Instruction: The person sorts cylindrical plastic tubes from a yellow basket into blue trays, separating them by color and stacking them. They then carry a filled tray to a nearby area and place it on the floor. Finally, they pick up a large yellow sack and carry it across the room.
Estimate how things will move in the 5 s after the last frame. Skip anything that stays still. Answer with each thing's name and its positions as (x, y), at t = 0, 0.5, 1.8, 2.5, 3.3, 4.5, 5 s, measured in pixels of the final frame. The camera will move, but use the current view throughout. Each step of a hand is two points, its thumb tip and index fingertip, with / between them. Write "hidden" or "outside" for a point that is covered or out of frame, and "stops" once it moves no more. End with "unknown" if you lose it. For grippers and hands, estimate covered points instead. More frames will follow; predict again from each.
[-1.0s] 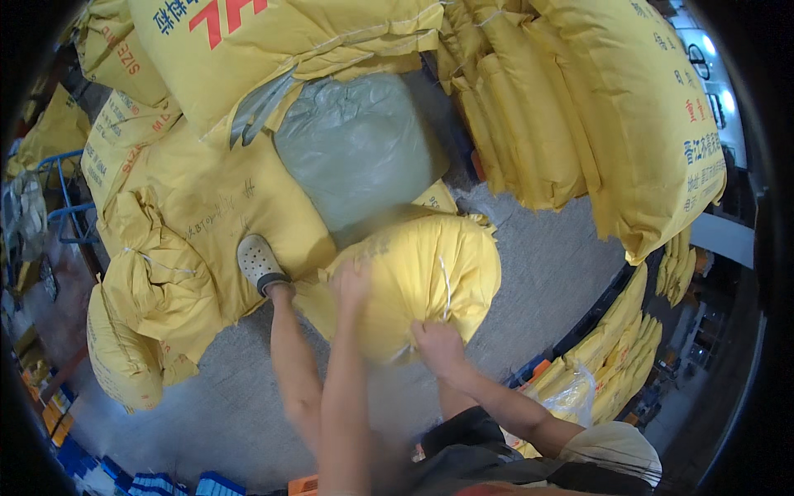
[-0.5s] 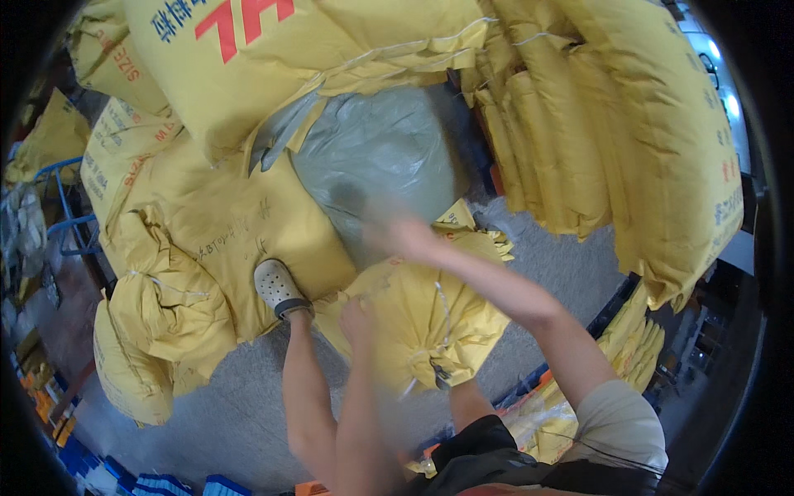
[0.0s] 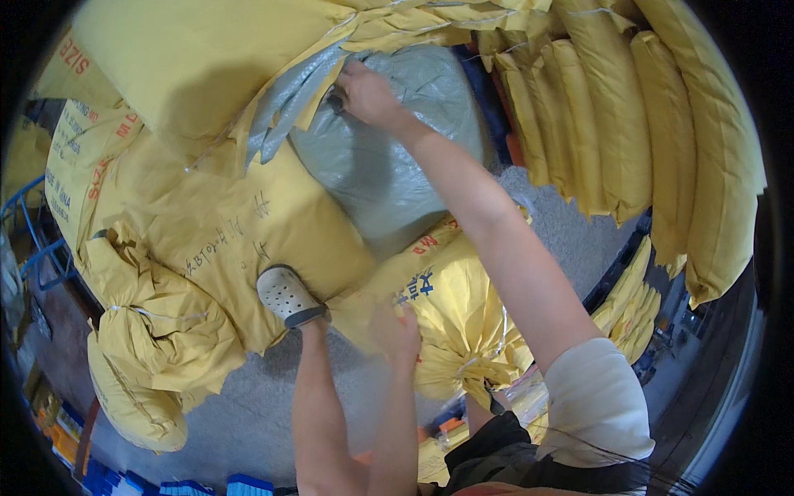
small tied yellow sack with red lettering: (449, 316) (466, 344) stops
grey-green woven sack: (395, 149) (402, 143) (467, 194) (432, 186) (341, 284) (317, 255) (328, 244)
white plastic tie string: hidden hidden hidden (453, 223) (280, 426) (240, 390) (257, 381)
left hand: (407, 304)/(391, 295) (335, 130)/(323, 134) (540, 282)/(516, 243) (473, 267)/(453, 261) (300, 449)/(289, 425) (251, 394)/(265, 376) (281, 401)/(285, 380)
right hand: (338, 94)/(332, 81) (362, 105)/(368, 96) (507, 371)/(514, 366) (490, 160)/(490, 166) (329, 403)/(342, 386) (266, 411)/(266, 413) (297, 441)/(299, 436)

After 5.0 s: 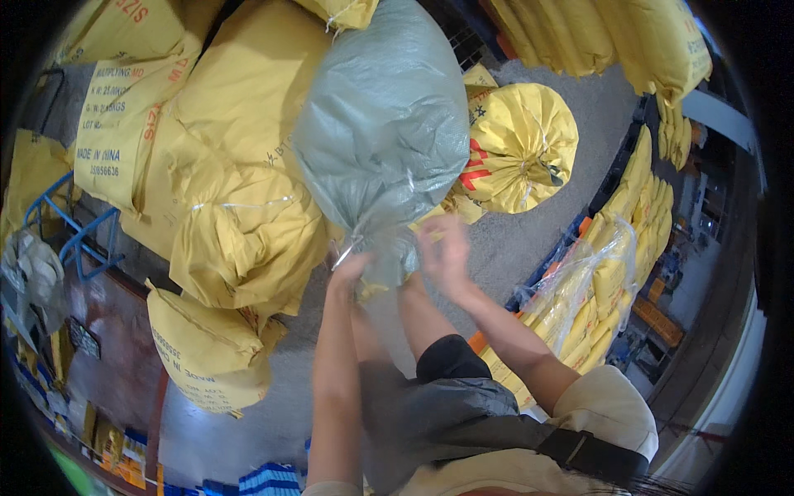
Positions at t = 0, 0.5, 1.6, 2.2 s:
white plastic tie string: (349, 247) (360, 210) (354, 254) (503, 45)
left hand: (376, 257)/(374, 239) (375, 257)/(371, 244) (347, 268)/(345, 258) (370, 243)/(367, 241)
right hand: (423, 231)/(425, 221) (370, 242)/(369, 238) (385, 270)/(382, 265) (548, 42)/(534, 44)

